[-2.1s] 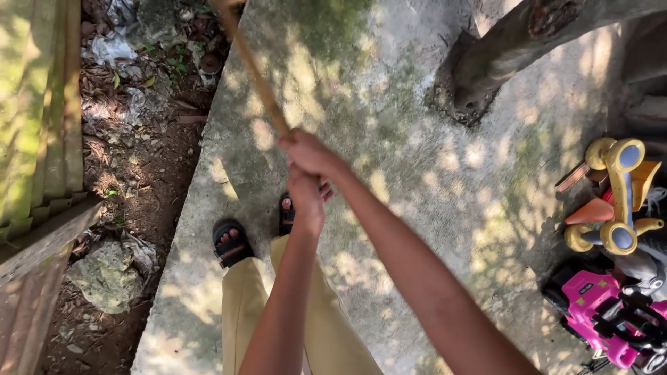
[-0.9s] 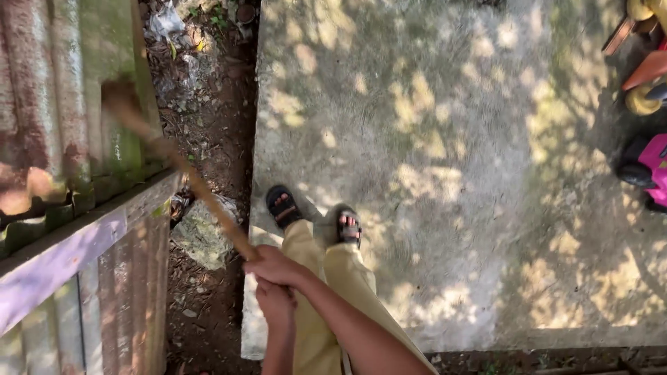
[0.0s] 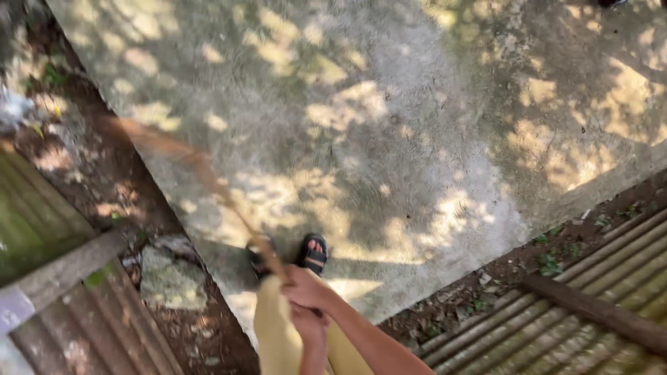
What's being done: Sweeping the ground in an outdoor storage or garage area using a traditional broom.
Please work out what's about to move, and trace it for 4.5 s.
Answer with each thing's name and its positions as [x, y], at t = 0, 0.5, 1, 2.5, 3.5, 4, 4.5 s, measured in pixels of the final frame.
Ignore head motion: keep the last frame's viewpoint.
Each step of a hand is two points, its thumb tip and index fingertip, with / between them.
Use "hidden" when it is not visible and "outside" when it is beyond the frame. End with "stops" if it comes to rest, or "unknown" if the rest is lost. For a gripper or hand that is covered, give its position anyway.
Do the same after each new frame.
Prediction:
wooden-handled broom: [221, 193] [203, 252] [283, 213] outside outside outside outside
left hand: [290, 300]/[310, 299] [260, 318]/[281, 327] unknown
right hand: [282, 290]/[285, 279] [245, 321]/[254, 314] [302, 292]/[303, 290] outside outside outside outside

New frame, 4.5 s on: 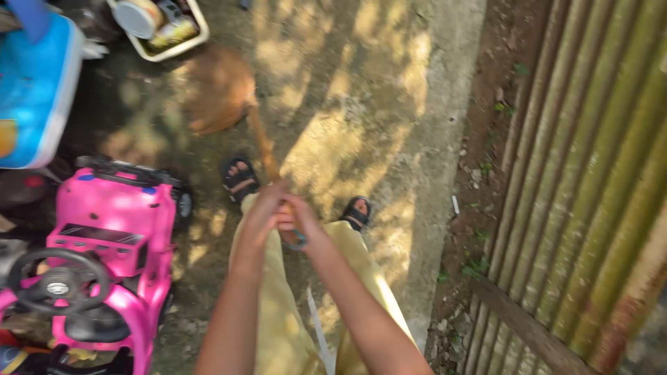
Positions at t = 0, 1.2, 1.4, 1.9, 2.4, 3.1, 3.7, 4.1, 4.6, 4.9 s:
wooden-handled broom: [261, 141] [501, 104] outside outside outside outside outside outside outside outside
left hand: [283, 187]/[287, 201] [480, 167]/[480, 177] [344, 66]/[349, 77] outside outside outside outside outside outside outside
right hand: [287, 200]/[282, 204] [470, 181]/[462, 188] [350, 80]/[343, 83] outside outside outside outside outside outside outside

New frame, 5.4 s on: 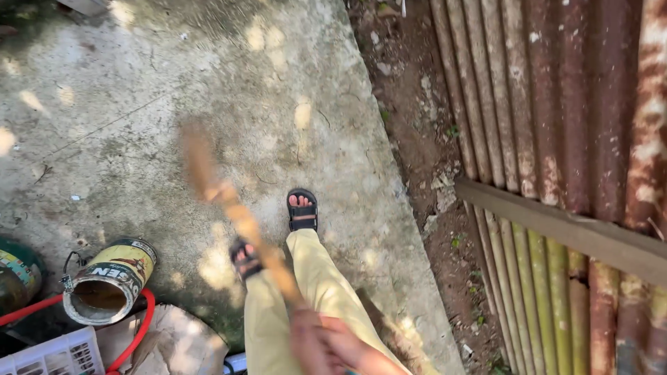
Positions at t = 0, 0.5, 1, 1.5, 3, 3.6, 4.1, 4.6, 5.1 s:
wooden-handled broom: [246, 227] [405, 167] [331, 248] [400, 107] outside outside outside [202, 36] [22, 245]
left hand: [311, 297]/[322, 298] [387, 223]/[389, 231] [359, 290]/[356, 293] [392, 186]/[393, 184] outside outside [233, 19]/[250, 26] [244, 138]/[260, 146] [99, 229]/[122, 232]
right hand: [313, 327]/[309, 338] [382, 236]/[376, 241] [358, 313]/[353, 325] [391, 197]/[377, 208] outside outside [256, 31]/[263, 42] [249, 148]/[238, 160] [110, 237]/[122, 245]

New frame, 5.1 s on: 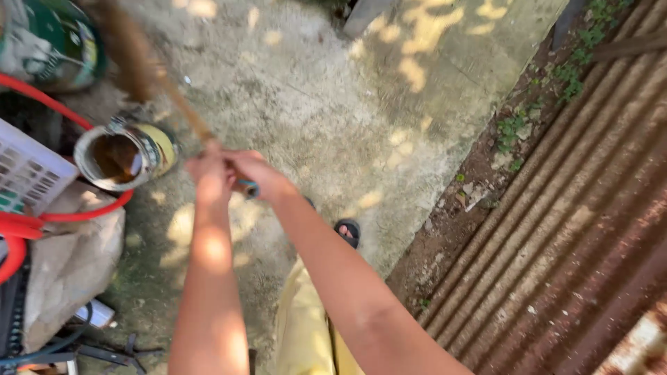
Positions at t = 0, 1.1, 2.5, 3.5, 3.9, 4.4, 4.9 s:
wooden-handled broom: [177, 99] outside outside [366, 144] [490, 212] [301, 167] [245, 112]
left hand: [222, 141]/[229, 157] outside/[96, 23] [296, 35]/[287, 51] [353, 208]/[356, 215] [460, 231]/[453, 236] [301, 232]/[296, 243] [250, 163]/[247, 169]
right hand: [229, 157]/[229, 171] [101, 22]/[97, 36] [281, 32]/[273, 38] [345, 212]/[336, 225] [455, 228]/[446, 225] [301, 249]/[294, 263] [247, 170]/[238, 180]

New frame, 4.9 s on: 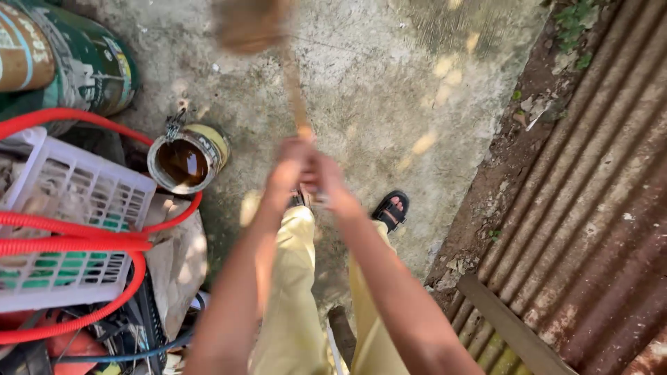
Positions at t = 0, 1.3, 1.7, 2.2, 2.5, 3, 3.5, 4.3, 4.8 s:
wooden-handled broom: [294, 89] outside outside outside outside outside outside outside outside
left hand: [309, 141]/[308, 147] outside outside outside outside outside outside outside outside
right hand: [311, 149]/[306, 160] outside outside outside outside outside outside outside outside

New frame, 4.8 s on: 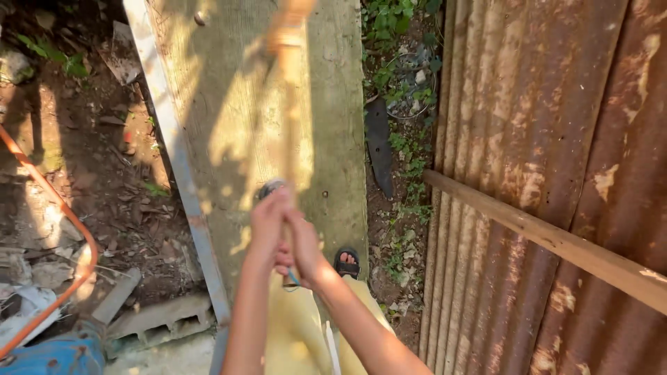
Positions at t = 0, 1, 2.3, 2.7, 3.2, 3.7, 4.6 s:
wooden-handled broom: [290, 125] [209, 43] [260, 247] [293, 268] [296, 304] [297, 289] [268, 122]
left hand: [282, 197]/[287, 191] [266, 87]/[287, 96] [311, 184]/[321, 187] [302, 216]/[306, 214] [299, 271]/[299, 259] [312, 233]/[321, 232] [325, 145]/[316, 143]
right hand: [295, 203]/[283, 220] [270, 74]/[278, 100] [307, 222]/[323, 208] [309, 235]/[318, 221] [315, 277]/[320, 269] [313, 249]/[322, 244] [331, 155]/[339, 171]

